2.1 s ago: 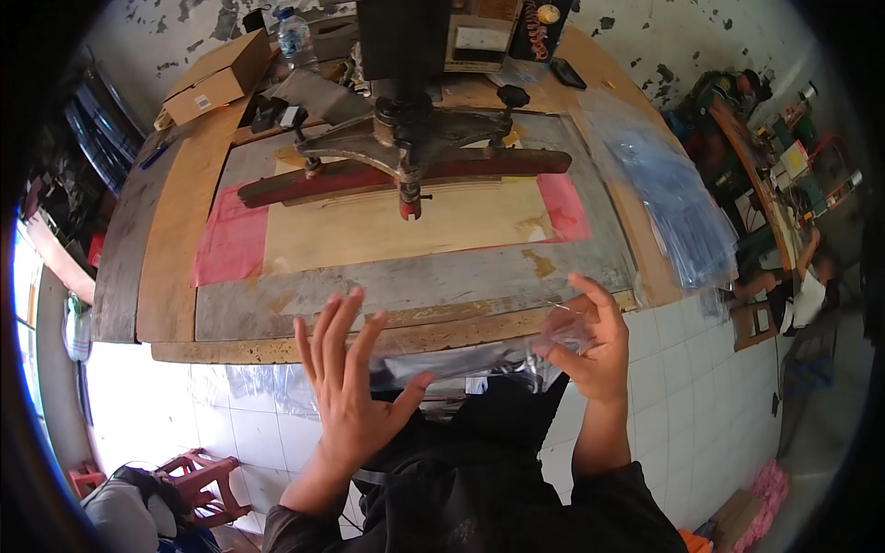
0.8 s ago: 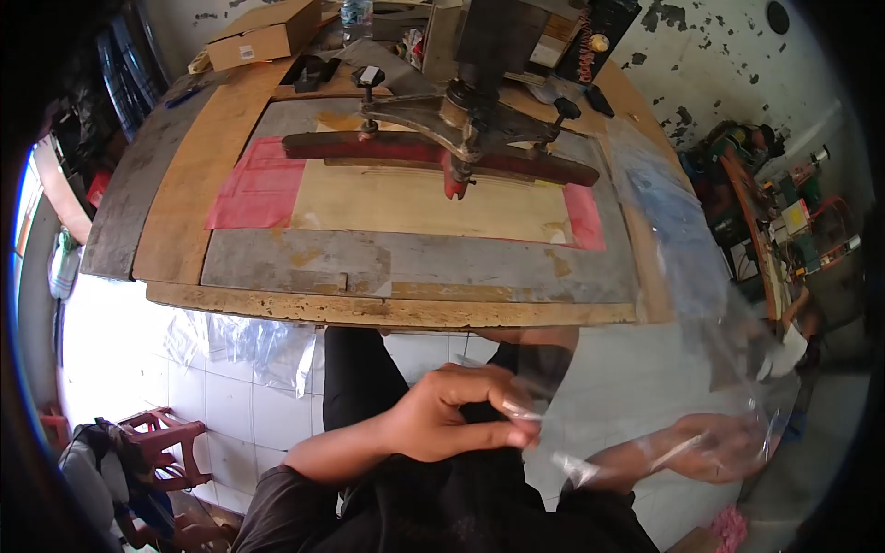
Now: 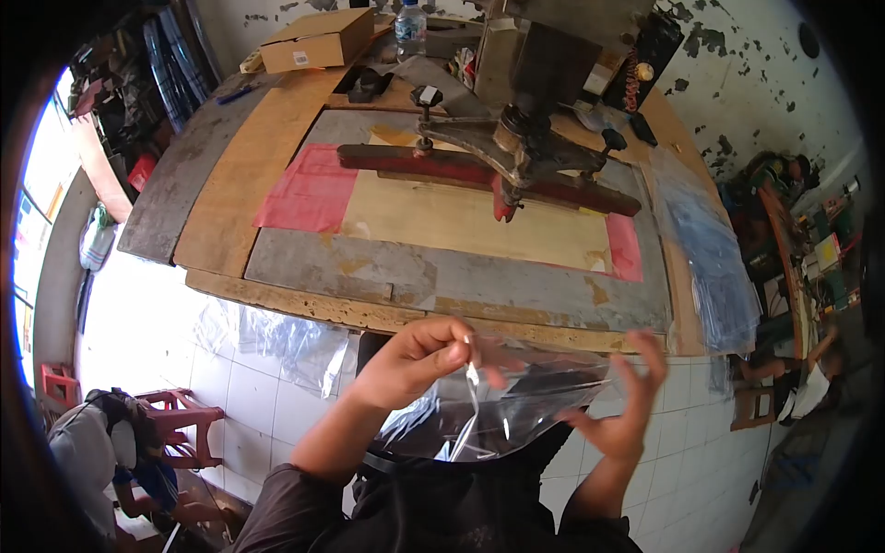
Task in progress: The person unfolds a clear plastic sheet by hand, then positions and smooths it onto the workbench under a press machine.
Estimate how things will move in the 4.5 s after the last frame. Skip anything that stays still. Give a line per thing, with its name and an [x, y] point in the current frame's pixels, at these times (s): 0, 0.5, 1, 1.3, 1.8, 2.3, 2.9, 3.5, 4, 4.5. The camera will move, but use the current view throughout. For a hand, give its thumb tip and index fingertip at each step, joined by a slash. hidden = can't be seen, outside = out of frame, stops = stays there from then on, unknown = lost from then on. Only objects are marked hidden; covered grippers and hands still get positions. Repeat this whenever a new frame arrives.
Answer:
clear plastic sheet: [498, 401] [506, 403] [497, 410] [498, 408] [489, 411] [499, 413] [502, 406] [521, 400] [520, 398] [507, 368]
left hand: [455, 345]/[469, 364] [501, 360]/[508, 350] [524, 387]/[532, 371] [519, 382]/[530, 364] [526, 378]/[527, 365] [519, 371]/[530, 359] [524, 362]/[528, 341] [482, 376]/[480, 341] [415, 372]/[408, 352] [428, 262]/[418, 225]
right hand: [589, 375]/[629, 348] [559, 414]/[568, 367] [515, 410]/[539, 356] [518, 408]/[546, 348] [526, 391]/[543, 347] [532, 377]/[546, 346] [541, 360]/[546, 344] [576, 363]/[581, 352] [615, 362]/[619, 353] [610, 280]/[609, 275]

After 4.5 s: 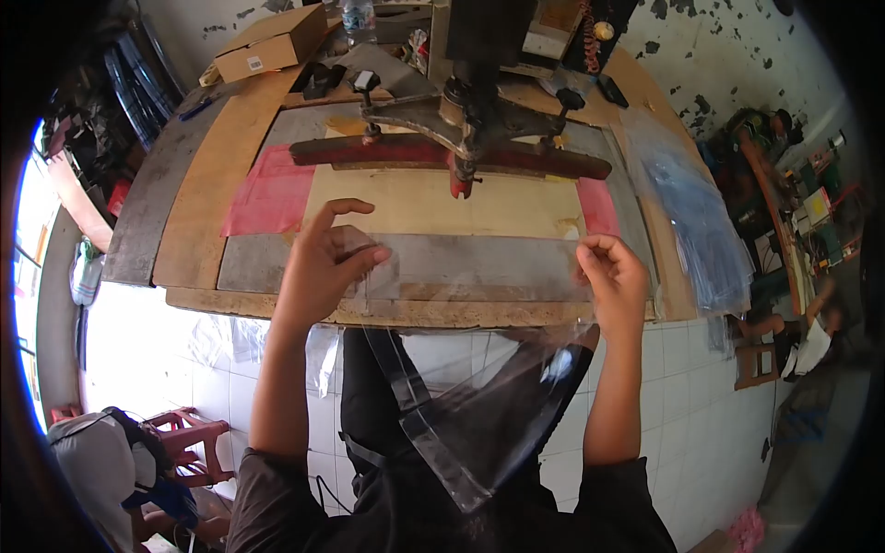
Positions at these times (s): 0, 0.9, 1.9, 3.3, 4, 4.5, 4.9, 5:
clear plastic sheet: [477, 353] [469, 335] [471, 336] [477, 342] [478, 346] [475, 342] [475, 330] [479, 323]
left hand: [382, 251]/[368, 214] [369, 247]/[365, 216] [362, 241]/[362, 216] [362, 238]/[358, 212] [362, 238]/[359, 213] [366, 238]/[360, 214] [375, 237]/[366, 207] [379, 227]/[370, 195]
right hand: [581, 248]/[581, 243] [566, 232]/[568, 224] [571, 233]/[569, 219] [583, 245]/[576, 226] [575, 246]/[579, 236] [577, 234]/[578, 225] [558, 220]/[561, 212] [552, 211]/[555, 203]

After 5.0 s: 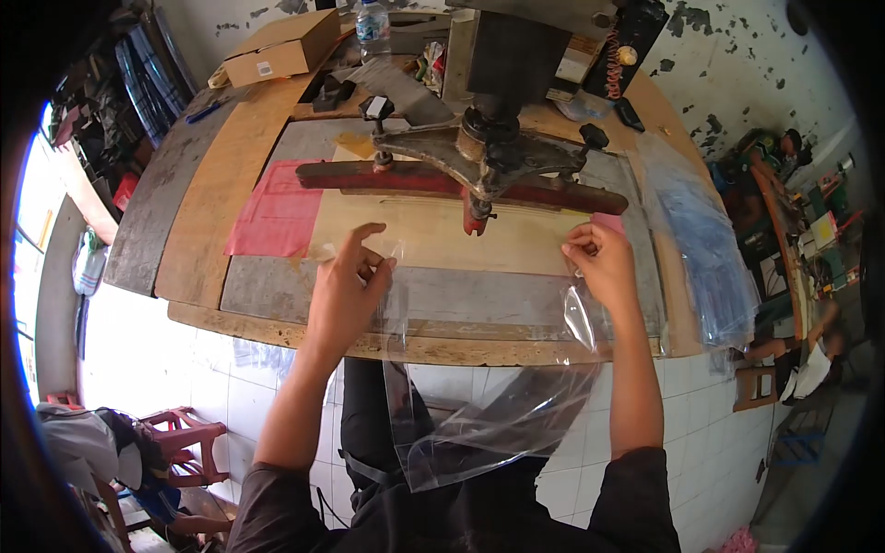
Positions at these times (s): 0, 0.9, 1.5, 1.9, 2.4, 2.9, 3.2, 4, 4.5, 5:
clear plastic sheet: [487, 362] [486, 328] [487, 327] [491, 321] [489, 307] [478, 307] [478, 306] [475, 307] [478, 301] [489, 300]
left hand: [388, 263]/[380, 228] [384, 247]/[393, 234] [394, 273]/[394, 230] [396, 263]/[391, 220] [395, 255]/[393, 211] [396, 253]/[391, 213] [397, 252]/[391, 211] [396, 255]/[389, 214] [396, 252]/[390, 211] [395, 257]/[389, 219]
right hand: [565, 247]/[570, 240] [558, 239]/[560, 233] [561, 260]/[558, 236] [557, 246]/[556, 225] [561, 236]/[559, 219] [561, 236]/[559, 221] [560, 235]/[558, 218] [560, 234]/[558, 216] [560, 233]/[560, 218] [565, 246]/[564, 231]

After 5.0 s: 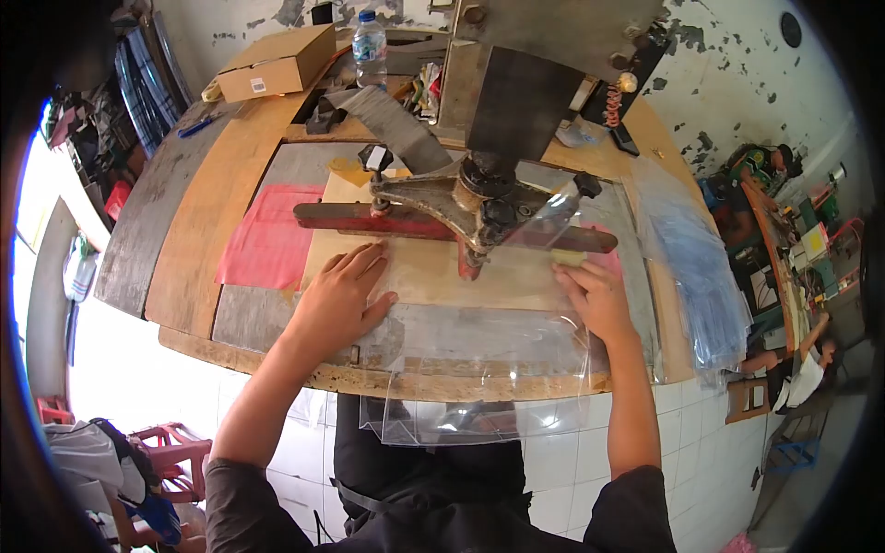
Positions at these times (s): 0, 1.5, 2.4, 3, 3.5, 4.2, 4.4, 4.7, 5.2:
clear plastic sheet: [484, 339] [486, 326] [486, 326] [487, 326] [487, 325] [487, 324] [486, 321] [482, 324] [477, 331]
left hand: [390, 297]/[384, 257] [342, 327]/[337, 314] [337, 325]/[335, 317] [337, 326]/[335, 318] [337, 325]/[334, 319] stops
right hand: [560, 282]/[559, 267] [624, 323]/[613, 323] [628, 324]/[616, 325] [629, 324]/[617, 326] [629, 324]/[617, 326] [626, 324]/[614, 326] [624, 322]/[612, 323] [611, 308]/[602, 302] [574, 287]/[572, 279]

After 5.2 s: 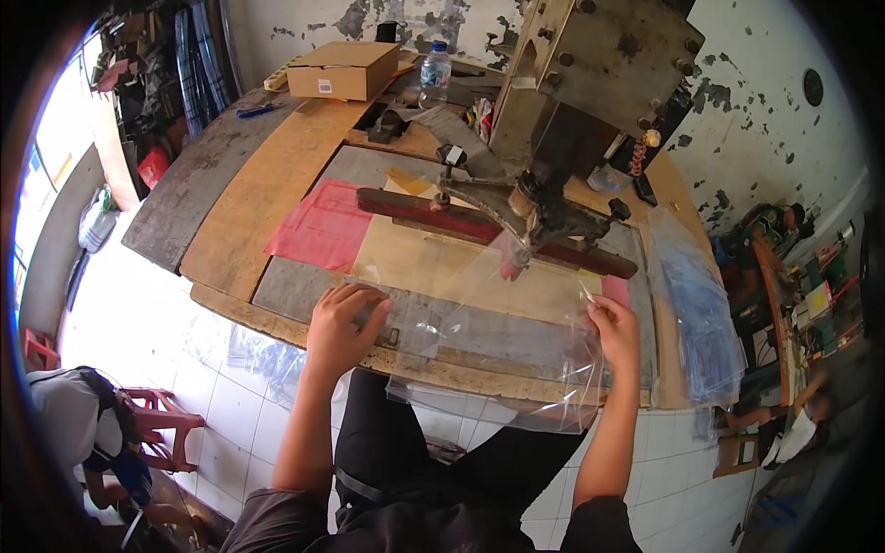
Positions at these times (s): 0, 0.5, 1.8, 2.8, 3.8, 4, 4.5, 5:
clear plastic sheet: [501, 336] [501, 373] [495, 388] stops
left hand: [383, 306]/[380, 301] [415, 307]/[404, 279] [414, 310]/[409, 270] stops
right hand: [590, 305]/[588, 300] [608, 350]/[606, 336] [603, 350]/[602, 335] stops

